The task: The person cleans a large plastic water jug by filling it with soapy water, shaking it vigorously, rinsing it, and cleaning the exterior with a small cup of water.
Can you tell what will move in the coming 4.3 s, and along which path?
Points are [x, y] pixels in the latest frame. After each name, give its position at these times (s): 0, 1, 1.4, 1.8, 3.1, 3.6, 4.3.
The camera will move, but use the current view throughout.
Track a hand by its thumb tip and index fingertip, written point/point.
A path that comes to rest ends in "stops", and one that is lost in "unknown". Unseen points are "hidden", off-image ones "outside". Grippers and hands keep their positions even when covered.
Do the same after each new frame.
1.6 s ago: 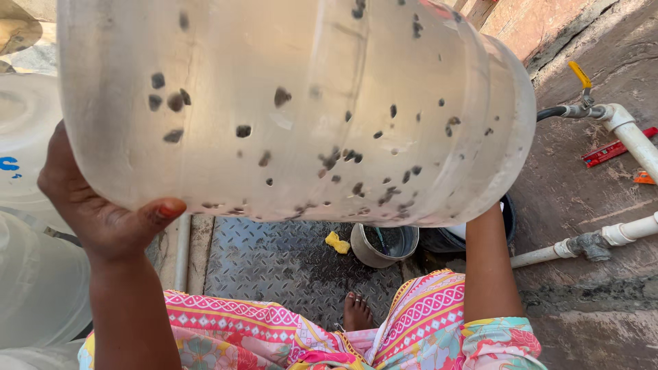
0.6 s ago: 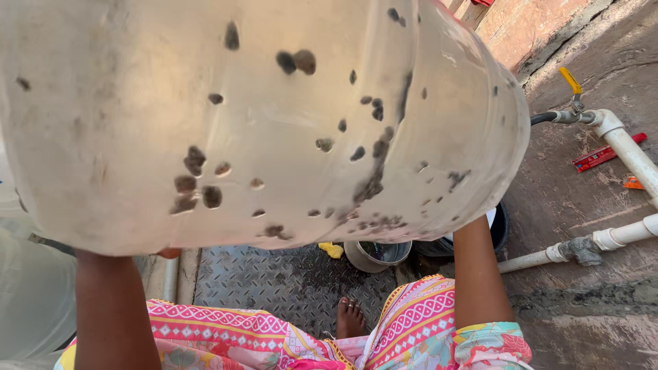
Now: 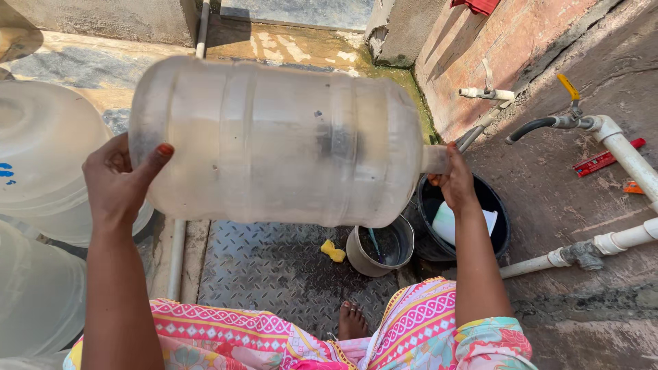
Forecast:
large translucent plastic water jug: [280, 144] [265, 114] [285, 110] [282, 205] [265, 94] [282, 180] [282, 115]
left hand: [168, 152]/[156, 144] [99, 131]/[89, 92] [177, 153]/[130, 102] [204, 166]/[178, 187] [116, 177]/[65, 112] [206, 155]/[177, 166] [177, 163]/[143, 113]
right hand: [454, 142]/[430, 150] [460, 136]/[441, 133] [467, 132]/[447, 129] [410, 172]/[405, 191] [498, 135]/[477, 120] [415, 173]/[409, 194] [484, 135]/[460, 123]

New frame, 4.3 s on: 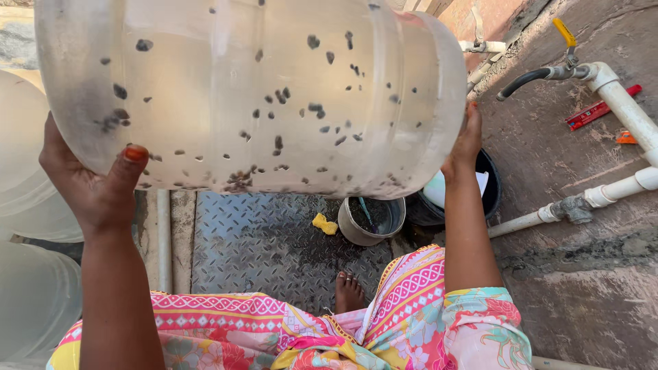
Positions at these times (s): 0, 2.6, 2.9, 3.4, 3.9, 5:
large translucent plastic water jug: [257, 92] [469, 87] [453, 71] [412, 92] [435, 102] [429, 65]
left hand: [136, 152]/[93, 96] [420, 118]/outside [367, 215]/[339, 127] [410, 185]/[371, 139] [415, 178]/[377, 138] [410, 177]/[375, 143]
right hand: [474, 106]/[449, 94] [373, 169]/[361, 161] [414, 147]/[403, 135] [400, 154]/[391, 146] [409, 158]/[403, 151] [399, 156]/[396, 149]

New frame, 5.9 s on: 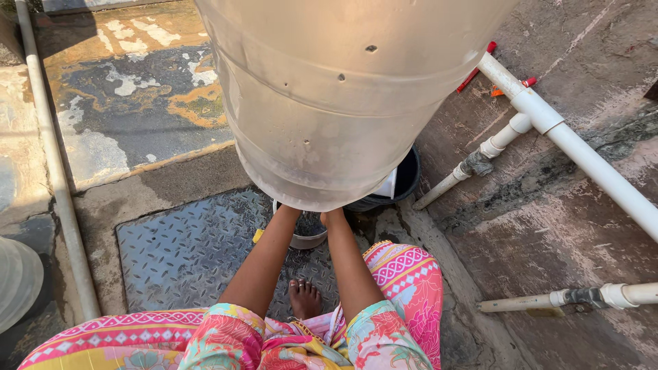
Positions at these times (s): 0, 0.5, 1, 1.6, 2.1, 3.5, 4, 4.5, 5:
large translucent plastic water jug: [334, 82] [309, 83] [299, 87] [264, 95] [163, 153] [207, 191] stops
white plastic mug with spout: [388, 185] [388, 185] [388, 185] [388, 185] [388, 185] [377, 165] [370, 155] [345, 123] [208, 65]
left hand: [332, 180]/[308, 163] [321, 171]/[297, 158] [322, 170]/[302, 158] [324, 166]/[308, 157] [257, 114]/[283, 111] [165, 139]/[239, 162] [161, 140]/[233, 160] [203, 161]/[196, 173] [228, 174]/[189, 150]
right hand: [324, 163]/[321, 160] [309, 145]/[308, 141] [306, 147]/[303, 144] [327, 163]/[327, 166] [268, 107]/[283, 112] [374, 167]/[405, 168] [374, 155]/[379, 159] [332, 148]/[342, 145] [249, 104]/[249, 107]

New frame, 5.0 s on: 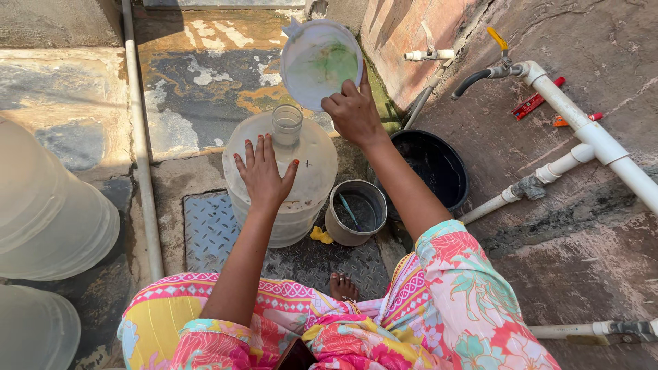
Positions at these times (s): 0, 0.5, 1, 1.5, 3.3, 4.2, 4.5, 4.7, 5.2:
large translucent plastic water jug: [282, 177] [282, 177] [282, 177] [279, 178] [291, 101] [235, 88] [252, 132] [262, 187] [257, 106]
white plastic mug with spout: [321, 66] [307, 58] [305, 62] [365, 98] [432, 164] stops
left hand: [294, 164]/[265, 137] [292, 162]/[263, 140] [286, 160]/[261, 143] [241, 157]/[222, 154] [179, 178]/[192, 157] [102, 101]/[80, 76] [173, 120]/[138, 108] [194, 142]/[159, 160] [90, 98]/[125, 99]
right hand: [331, 103]/[330, 106] [323, 93]/[327, 100] [325, 95]/[329, 96] [359, 125]/[365, 121] unknown

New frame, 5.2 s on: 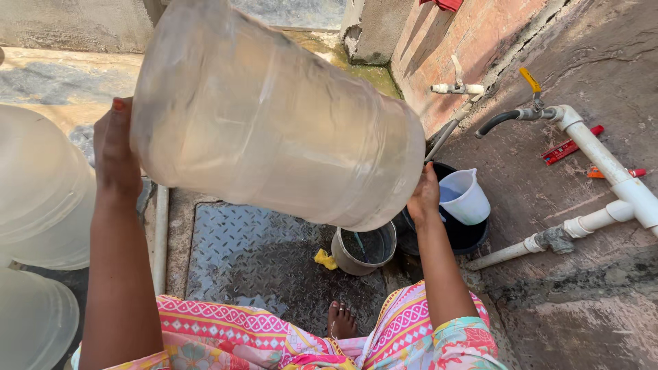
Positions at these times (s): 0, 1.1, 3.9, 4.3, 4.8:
large translucent plastic water jug: [278, 121] [275, 166] hidden [391, 75] [384, 83]
left hand: [114, 102]/[150, 105] [189, 145]/[176, 151] unknown
right hand: [429, 165]/[414, 163] [408, 182]/[395, 193] unknown

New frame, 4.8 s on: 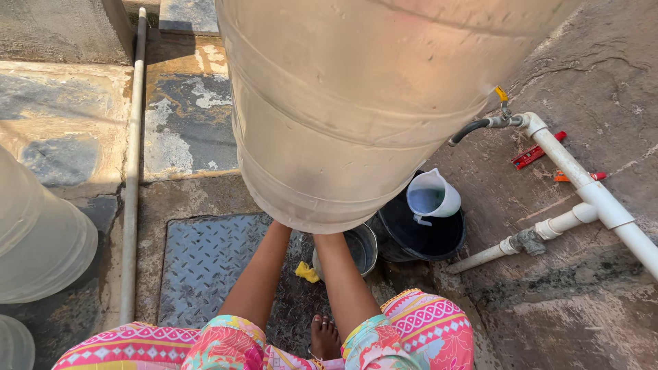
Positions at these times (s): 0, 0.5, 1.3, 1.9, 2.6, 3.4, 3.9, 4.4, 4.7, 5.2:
large translucent plastic water jug: [355, 92] [319, 97] [339, 127] [367, 102] [365, 101] [162, 114] [269, 230] [248, 193] [229, 185] [230, 207]
white plastic mug with spout: [433, 195] [433, 195] [433, 195] [433, 195] [433, 195] [433, 195] [433, 195] [426, 176] [414, 189] [409, 192]
left hand: [321, 190]/[316, 175] [319, 184]/[313, 173] [351, 197]/[345, 186] [366, 188]/[357, 174] [355, 181]/[344, 164] [333, 154]/[337, 150] [250, 170]/[310, 165] [179, 164]/[218, 151] [243, 171]/[209, 135] [256, 171]/[233, 153]

